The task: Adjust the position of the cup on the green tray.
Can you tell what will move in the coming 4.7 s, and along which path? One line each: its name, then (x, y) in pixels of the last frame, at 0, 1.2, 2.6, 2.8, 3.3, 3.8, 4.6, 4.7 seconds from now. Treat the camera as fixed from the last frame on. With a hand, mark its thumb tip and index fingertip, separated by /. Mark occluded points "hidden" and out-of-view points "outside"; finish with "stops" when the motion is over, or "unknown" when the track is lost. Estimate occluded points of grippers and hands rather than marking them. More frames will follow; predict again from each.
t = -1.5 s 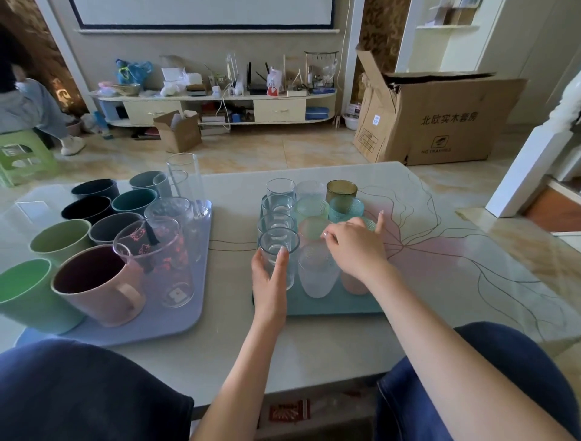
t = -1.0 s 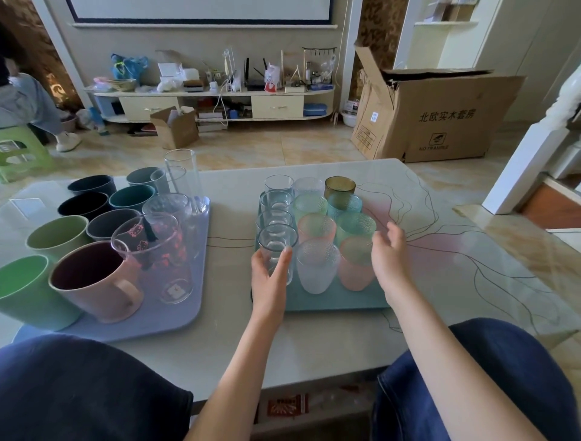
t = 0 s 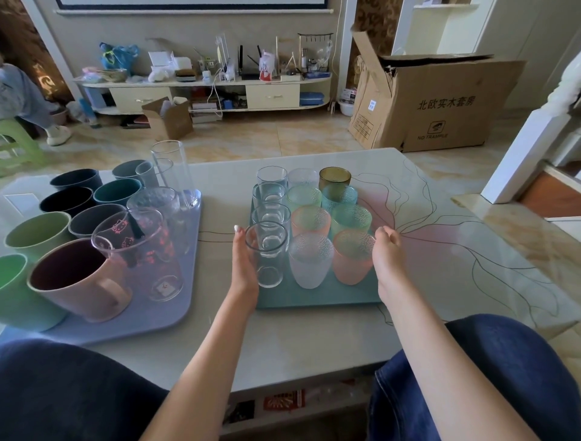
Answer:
left hand: (237, 224)/(265, 226) (253, 228)/(264, 224) (238, 193)/(252, 195) (243, 193)/(260, 194) (244, 191)/(268, 196) (249, 191)/(274, 199) (239, 259)/(239, 240) (242, 260)/(251, 249)
right hand: (380, 229)/(379, 224) (370, 211)/(368, 208) (387, 259)/(382, 252) (386, 260)/(381, 252) (387, 260)/(382, 253) (388, 260)/(383, 253) (391, 263)/(384, 256) (393, 268)/(385, 259)

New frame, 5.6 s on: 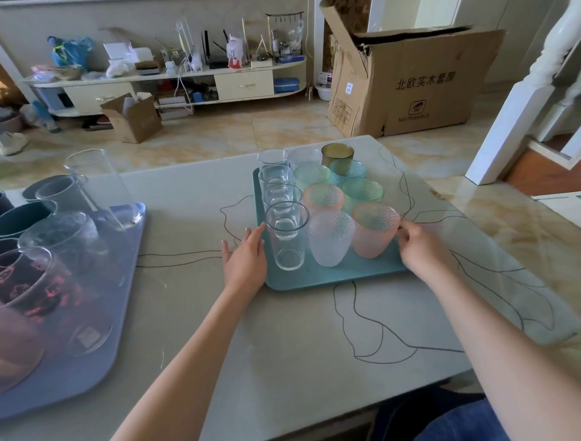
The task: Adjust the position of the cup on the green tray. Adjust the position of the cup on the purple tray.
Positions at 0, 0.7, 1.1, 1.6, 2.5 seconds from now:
left hand: (252, 240)/(258, 223) (238, 313)/(251, 266) (19, 330)/(60, 317) outside outside
right hand: (401, 230)/(393, 224) (411, 286)/(392, 284) (251, 329)/(230, 348) (130, 306)/(140, 322) (135, 304)/(139, 316)

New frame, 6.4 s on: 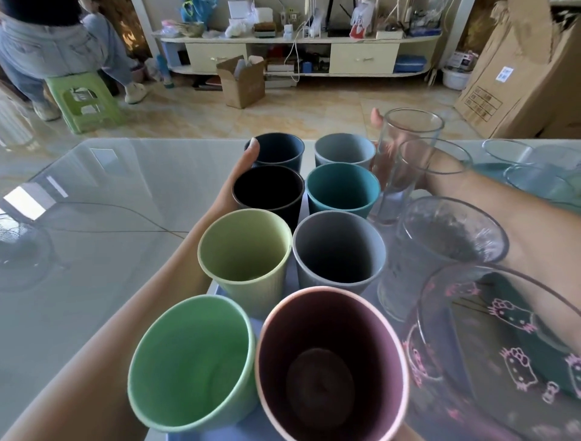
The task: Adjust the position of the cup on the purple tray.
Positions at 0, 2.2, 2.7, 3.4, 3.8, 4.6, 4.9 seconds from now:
bright green mug: (193, 368) (193, 368) (193, 368) (193, 368) (213, 368) (206, 373) (203, 386)
large pink mug: (330, 368) (330, 368) (330, 368) (330, 368) (330, 368) (326, 393) (323, 380)

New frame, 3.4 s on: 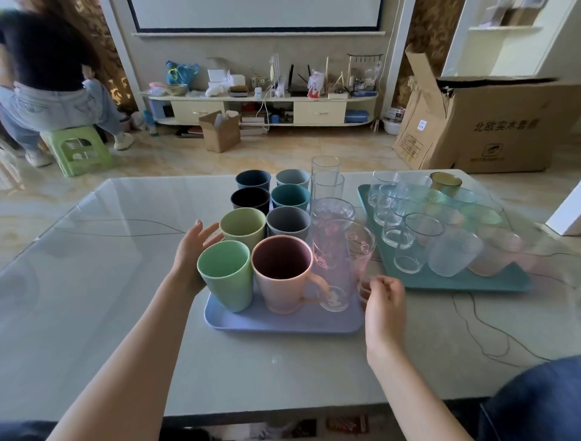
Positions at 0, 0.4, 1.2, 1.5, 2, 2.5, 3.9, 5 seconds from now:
left hand: (202, 222)/(223, 227) (219, 242)/(218, 246) (199, 266)/(207, 262) (194, 270)/(203, 266) (197, 273)/(206, 273) (197, 269)/(204, 271) (218, 205)/(209, 222) (223, 203)/(217, 205)
right hand: (373, 279)/(367, 279) (325, 295)/(323, 279) (301, 295)/(315, 313) (308, 291)/(319, 305) (308, 291)/(319, 311) (306, 291)/(317, 314) (316, 291)/(311, 312) (313, 287)/(307, 311)

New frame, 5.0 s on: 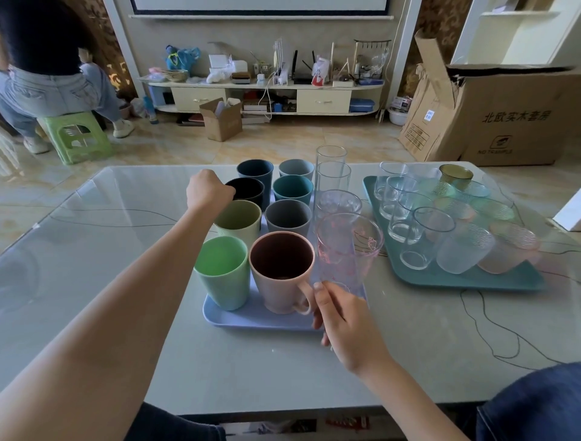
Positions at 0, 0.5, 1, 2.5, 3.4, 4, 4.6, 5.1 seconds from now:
black mug: (246, 191) (248, 189) (248, 189) (251, 191) (248, 192) (254, 194) (259, 197) (248, 193)
left hand: (224, 194)/(218, 196) (241, 164)/(242, 160) (295, 199)/(289, 201) (262, 170)/(263, 176) (267, 175)/(269, 173) (267, 172)/(264, 175) (261, 171)/(260, 174) (241, 159)/(248, 167)
right hand: (318, 285)/(311, 310) (332, 286)/(320, 308) (376, 279)/(360, 294) (276, 172)/(284, 172) (303, 177)/(299, 180) (279, 164)/(283, 166) (284, 172)/(283, 172) (331, 148)/(314, 146)

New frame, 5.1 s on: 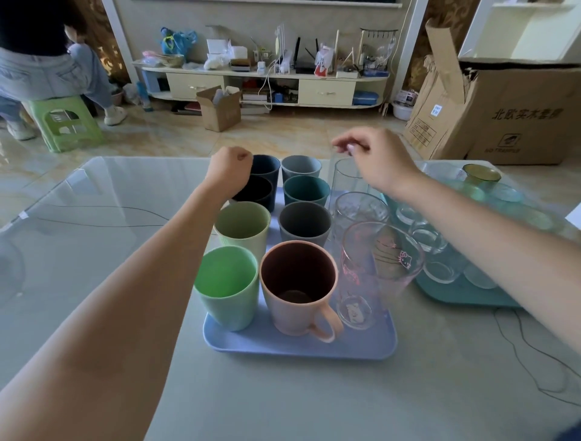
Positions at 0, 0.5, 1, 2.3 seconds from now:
dark teal mug: (306, 190) (306, 190) (286, 194) (307, 186)
left hand: (247, 154)/(254, 163) (230, 193)/(240, 203) (233, 192)/(239, 196) (216, 311)/(220, 297)
right hand: (354, 144)/(334, 141) (296, 169)/(303, 180) (289, 192)/(286, 195) (392, 320)/(396, 328)

